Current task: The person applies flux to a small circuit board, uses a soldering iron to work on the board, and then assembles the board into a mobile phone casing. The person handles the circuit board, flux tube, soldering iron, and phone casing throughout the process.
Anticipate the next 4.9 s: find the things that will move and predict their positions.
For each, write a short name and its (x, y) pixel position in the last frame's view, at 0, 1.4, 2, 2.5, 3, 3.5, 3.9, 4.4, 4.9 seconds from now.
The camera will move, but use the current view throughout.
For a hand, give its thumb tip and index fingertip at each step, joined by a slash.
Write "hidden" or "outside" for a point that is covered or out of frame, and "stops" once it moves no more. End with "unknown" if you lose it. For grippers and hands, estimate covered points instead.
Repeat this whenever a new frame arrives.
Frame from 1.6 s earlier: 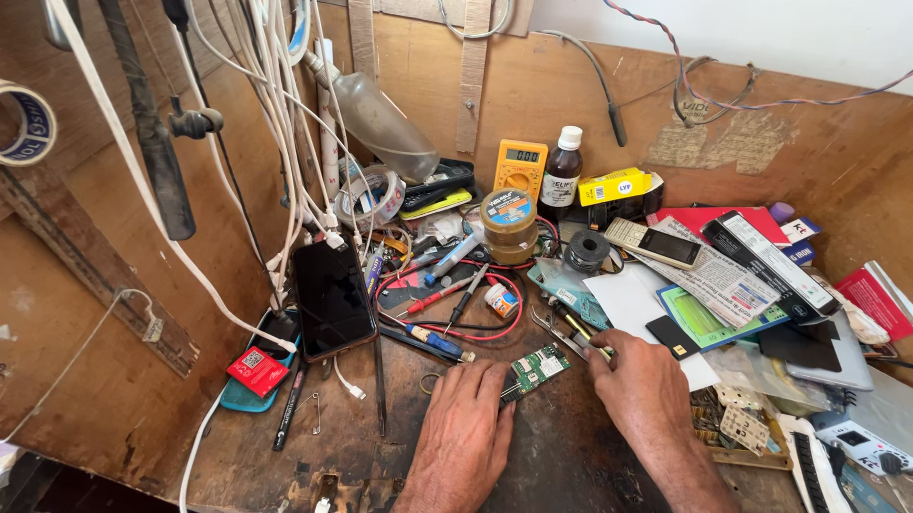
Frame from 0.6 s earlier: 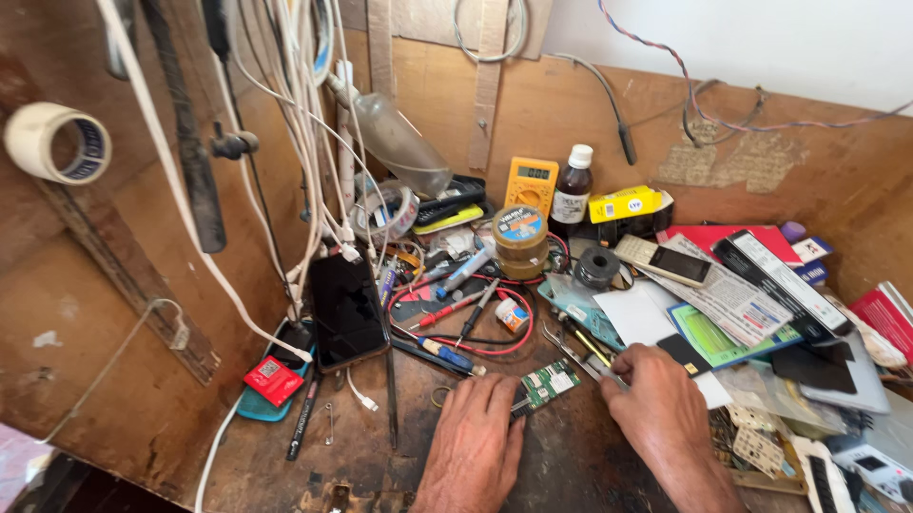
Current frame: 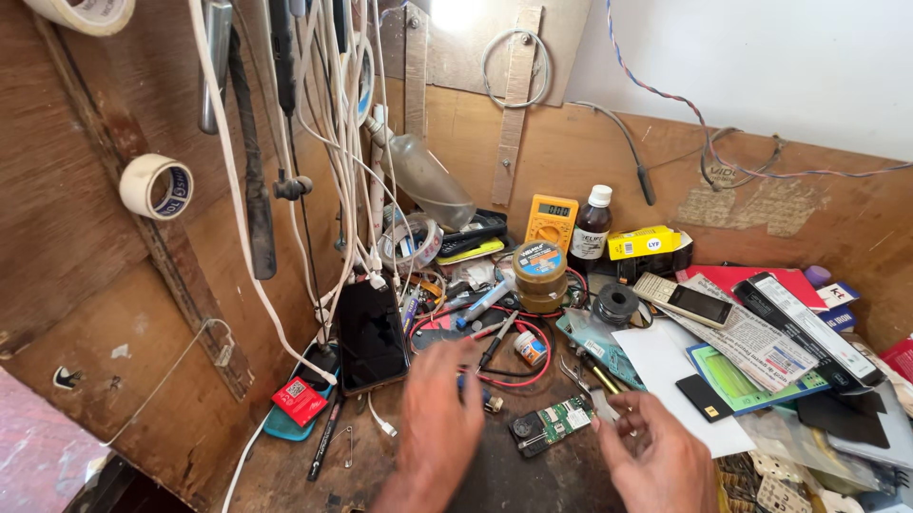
purple flux paste syringe: (409, 306) hidden (476, 370) (522, 403) (504, 403) (492, 408) (482, 418) (462, 452) (453, 482)
translucent plastic plunger: (603, 406) (489, 384) hidden hidden hidden (466, 381) stops
left hand: (469, 373)/(468, 350) (420, 308)/(414, 281) (482, 352)/(470, 334) (519, 399)/(520, 376) (489, 391)/(501, 364) (505, 417)/(498, 380) (494, 432)/(486, 395) (472, 467)/(473, 449) (452, 501)/(471, 483)
right hand: (593, 423)/(616, 406) (480, 391)/(492, 359) (494, 360)/(496, 355) (509, 424)/(518, 421) (504, 439)/(510, 427) (540, 379)/(531, 370) (496, 382)/(494, 381) (484, 382)/(482, 388) (466, 397)/(457, 402)

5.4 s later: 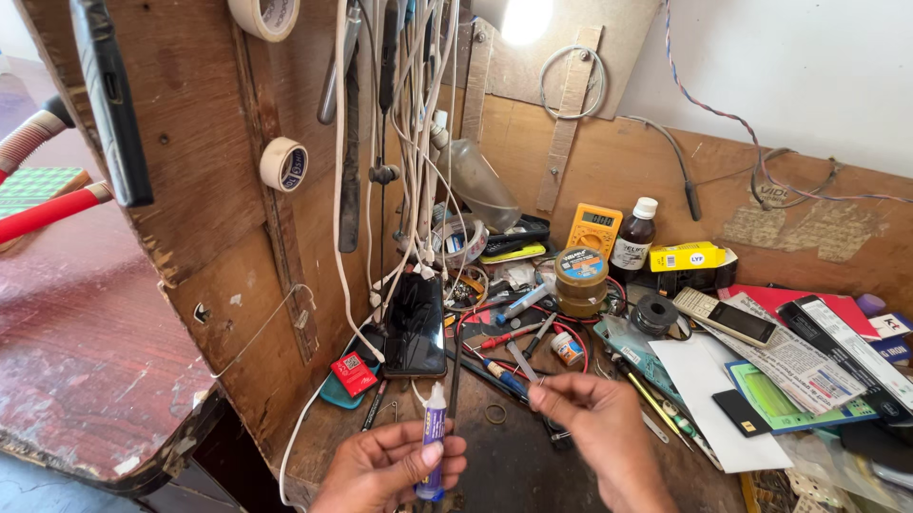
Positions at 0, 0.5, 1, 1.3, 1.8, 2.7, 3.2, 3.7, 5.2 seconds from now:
purple flux paste syringe: (432, 439) (429, 437) (428, 433) (427, 434) (435, 423) (471, 406) (476, 405) (481, 401) (489, 377)
left hand: (430, 448)/(445, 429) (436, 454)/(437, 428) (435, 445)/(431, 419) (436, 450)/(429, 420) (446, 438)/(437, 407) (478, 430)/(471, 400) (482, 425)/(477, 398) (479, 405)/(494, 402) (483, 385)/(497, 371)
right hand: (537, 396)/(536, 391) (474, 415)/(481, 408) (523, 332)/(530, 331) (510, 324)/(526, 317) (519, 301)/(531, 303) (491, 366)/(479, 354) (492, 360)/(481, 348) (497, 353)/(486, 342) (531, 354)/(517, 328)

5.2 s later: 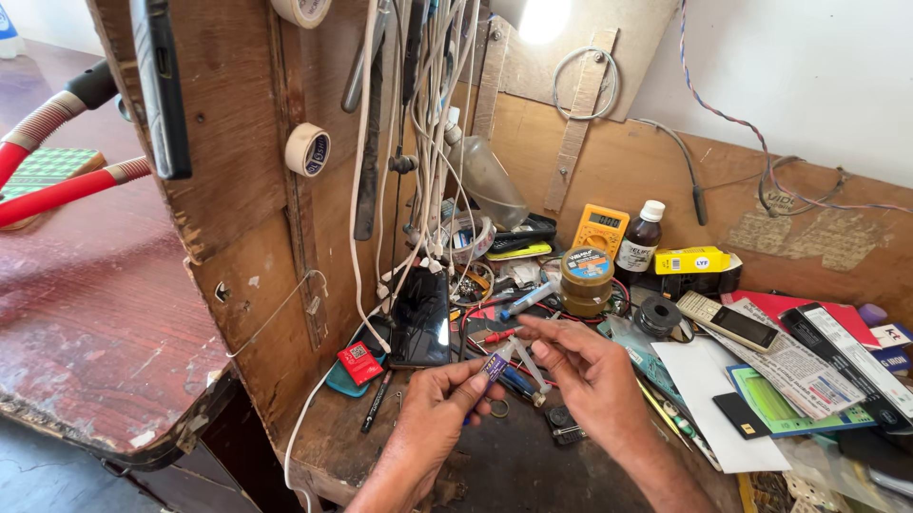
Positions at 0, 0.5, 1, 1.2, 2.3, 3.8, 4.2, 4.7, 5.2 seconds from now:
purple flux paste syringe: (492, 370) (504, 359) (510, 360) (511, 356) (508, 341) (520, 342) (521, 345) (520, 344) (510, 339)
left hand: (486, 378)/(500, 365) (498, 368)/(509, 350) (503, 370)/(515, 346) (501, 364)/(506, 345) (466, 339)/(486, 340) (485, 351)/(489, 318) (485, 354)/(487, 325) (486, 361)/(482, 325) (480, 346)/(477, 309)
right hand: (535, 348)/(522, 322) (530, 338)/(531, 340) (538, 338)/(537, 348) (534, 336)/(549, 352) (559, 333)/(548, 326) (577, 334)/(562, 337) (571, 346)/(566, 331) (570, 346)/(561, 332) (559, 348)/(555, 343)

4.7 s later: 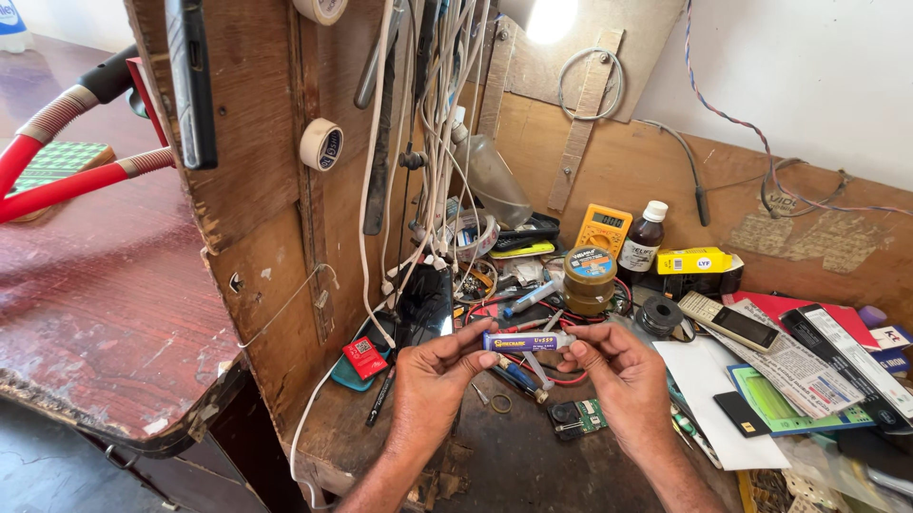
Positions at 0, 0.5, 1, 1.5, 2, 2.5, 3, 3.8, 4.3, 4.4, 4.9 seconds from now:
purple flux paste syringe: (525, 342) (514, 338) (509, 326) (499, 339) (518, 329) (491, 308) (470, 306) (521, 287) stops
left hand: (491, 358)/(488, 323) (485, 344)/(483, 308) (516, 336)/(491, 287) (484, 342)/(476, 293) (515, 327)/(494, 289) (494, 308)/(460, 271) (461, 307)/(439, 303) (514, 296)/(502, 285) (505, 284)/(506, 271) (516, 292)/(518, 284) (519, 349)/(533, 342)
right hand: (574, 345)/(566, 331) (564, 347)/(560, 343) (551, 365)/(555, 356) (536, 376)/(542, 365) (550, 361)/(560, 353) (566, 355)/(577, 331) (605, 329)/(593, 370) (626, 369)/(617, 373) (628, 377)/(625, 380) (630, 377)/(626, 381) (634, 382)/(633, 385)

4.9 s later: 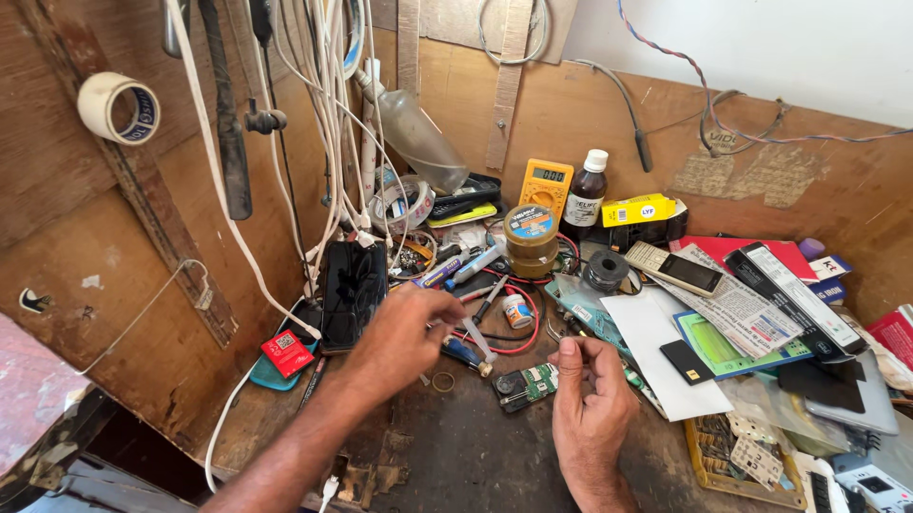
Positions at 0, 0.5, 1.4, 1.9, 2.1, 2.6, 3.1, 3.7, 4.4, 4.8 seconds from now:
small needle tip: hidden hidden (412, 280) (446, 308) (448, 310) (487, 321) (501, 331) hidden hidden hidden
left hand: (446, 325)/(461, 316) (432, 384)/(429, 377) (399, 282)/(413, 281) (426, 313)/(431, 300) (429, 325)/(430, 312) (480, 343)/(488, 336) (492, 342)/(500, 336) (459, 287)/(448, 273) (511, 391)/(510, 344) (470, 379)/(467, 335)
right hand: (567, 345)/(568, 347) (564, 343)/(565, 346) (566, 346)/(567, 346) (545, 343)/(553, 341) (502, 342)/(507, 334) (492, 329)/(494, 324) (507, 339)/(508, 333) (622, 364)/(621, 353) (631, 382)/(631, 373) (600, 364)/(604, 358)

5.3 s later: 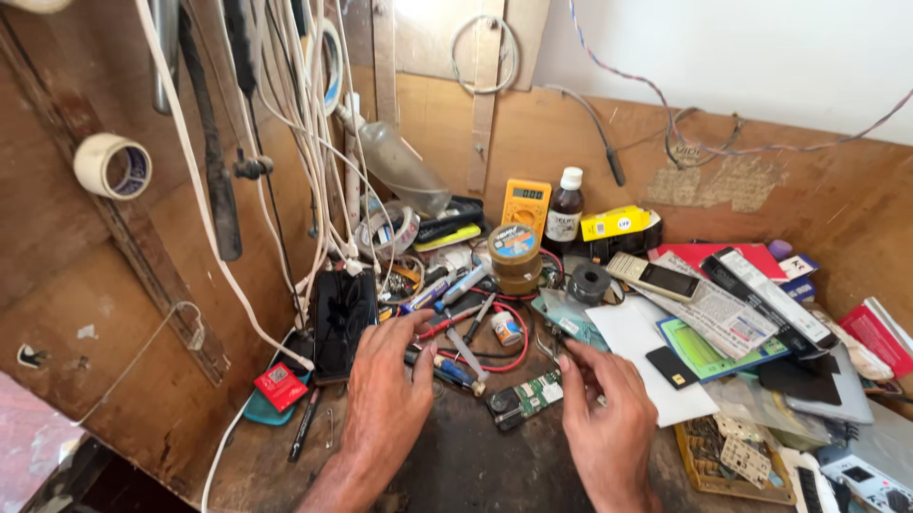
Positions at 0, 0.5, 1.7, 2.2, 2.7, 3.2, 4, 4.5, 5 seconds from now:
small white jar with orange and blue label: (506, 328) hidden (361, 363) (358, 354) (382, 350) (392, 358) (405, 355) (414, 356) (417, 337)
blue-handled screwdriver: (451, 369) (451, 369) (416, 354) (421, 362) (432, 379) (409, 381) (477, 377) (444, 391) (524, 376)
left hand: (429, 347)/(424, 315) (529, 320)/(499, 305) (327, 355)/(362, 341) (325, 342)/(357, 323) (354, 336)/(383, 318) (368, 345)/(397, 329) (375, 343)/(405, 332) (391, 337)/(421, 332) (400, 345)/(413, 321)
right hand: (565, 363)/(574, 347) (565, 371)/(571, 359) (428, 355)/(443, 350) (451, 313)/(454, 306) (420, 375)/(426, 356) (398, 375)/(407, 362) (478, 370)/(475, 373) (481, 415)/(458, 388) (530, 377)/(519, 358)

